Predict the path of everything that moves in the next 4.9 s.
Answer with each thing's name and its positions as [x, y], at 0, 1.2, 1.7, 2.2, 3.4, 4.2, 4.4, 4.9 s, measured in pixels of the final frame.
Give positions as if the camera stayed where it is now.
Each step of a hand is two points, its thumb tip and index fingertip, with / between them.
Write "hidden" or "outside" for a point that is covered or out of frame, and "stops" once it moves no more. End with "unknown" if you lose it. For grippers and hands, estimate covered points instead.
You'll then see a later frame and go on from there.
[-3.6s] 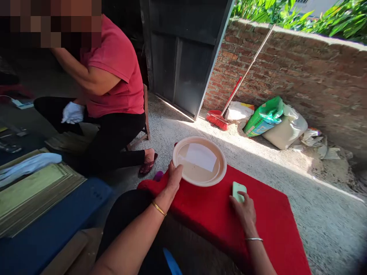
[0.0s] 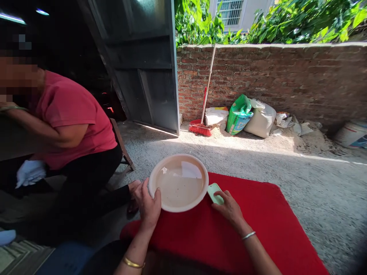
light green scrub brush: [216, 194] [305, 256] [303, 256] [297, 253] [280, 210] [282, 203] [223, 197] [283, 198]
left hand: [157, 188]/[151, 178] [277, 215]/[271, 218] unknown
right hand: [214, 205]/[213, 197] [300, 264]/[295, 254] [296, 268]/[298, 258] [290, 267]/[292, 255] [272, 213]/[276, 211] [268, 201]/[276, 204] [224, 206]/[225, 199] [270, 197]/[276, 197]

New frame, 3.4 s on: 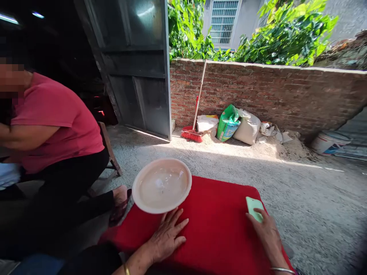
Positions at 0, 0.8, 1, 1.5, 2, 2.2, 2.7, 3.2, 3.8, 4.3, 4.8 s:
light green scrub brush: [255, 209] [256, 202] [205, 198] [257, 198] [251, 194] [265, 193] [199, 180] [200, 183] [194, 204] [251, 238] hidden
left hand: [181, 236]/[188, 219] [184, 238]/[190, 222] [182, 236]/[189, 223] [182, 237]/[189, 224] [180, 238]/[187, 225] [179, 239]/[187, 225] [182, 244]/[189, 226] [184, 243]/[190, 225] [182, 236]/[184, 236] [178, 235]/[184, 228] [177, 230]/[183, 227]
right hand: [248, 212]/[252, 210] [245, 201]/[252, 204] [205, 206]/[206, 200] [246, 197]/[252, 198] [245, 196]/[248, 195] [259, 194]/[266, 196] [196, 185]/[199, 182] [196, 188]/[200, 184] [195, 215]/[194, 206] [245, 248]/[248, 240] unknown

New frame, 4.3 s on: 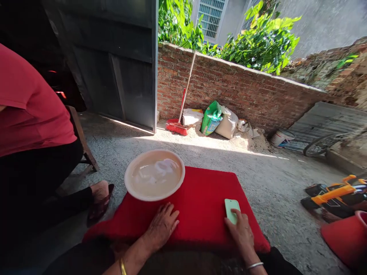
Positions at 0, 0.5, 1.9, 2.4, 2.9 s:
light green scrub brush: [233, 211] hidden [193, 195] [199, 211] [207, 233]
left hand: [173, 219]/[178, 213] [171, 215]/[176, 212] [170, 208]/[173, 211] [168, 216]/[172, 212] [167, 213]/[169, 212]

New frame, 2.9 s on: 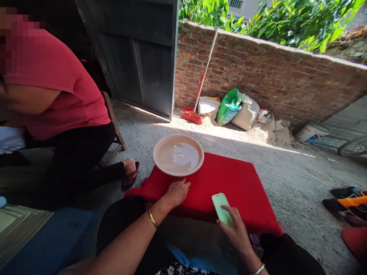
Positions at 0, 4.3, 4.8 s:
light green scrub brush: [222, 209] [204, 194] [228, 189]
right hand: [221, 223]/[221, 211] [205, 199]/[204, 193] [224, 197]/[226, 193]

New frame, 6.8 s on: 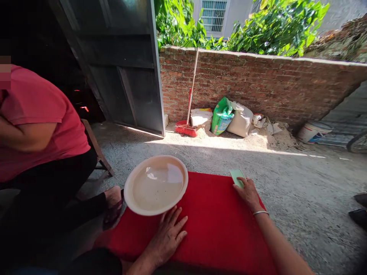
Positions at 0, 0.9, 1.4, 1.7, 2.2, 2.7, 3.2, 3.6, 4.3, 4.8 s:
light green scrub brush: [237, 179] [218, 181] [218, 176] [202, 179] [204, 184] [197, 200] [252, 208] [204, 220] [204, 221] [216, 231]
left hand: [181, 230]/[187, 217] [183, 231]/[188, 217] [183, 231]/[188, 218] [186, 232]/[189, 217] [186, 231]/[187, 223] [173, 222]/[179, 219] [173, 218]/[181, 209] [169, 209]/[171, 196] [164, 207]/[165, 209] [164, 207]/[165, 208]
right hand: [235, 185]/[236, 180] [220, 185]/[222, 180] [212, 180]/[217, 178] [197, 184]/[200, 180] [197, 191]/[202, 186] [192, 208]/[196, 200] [244, 207]/[248, 208] [203, 234]/[202, 223] [207, 235]/[206, 223] [212, 247]/[214, 236]

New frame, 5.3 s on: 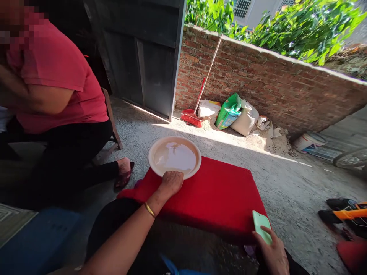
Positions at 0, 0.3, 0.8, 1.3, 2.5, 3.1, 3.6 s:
light green scrub brush: [263, 228] [195, 228] [263, 209] [185, 203] [218, 201] [218, 181] [225, 172]
right hand: [252, 226]/[255, 225] [197, 245]/[195, 231] [252, 207]/[257, 209] [186, 215]/[185, 204] [216, 211]/[216, 203] [220, 186]/[220, 182] [226, 177]/[226, 172]

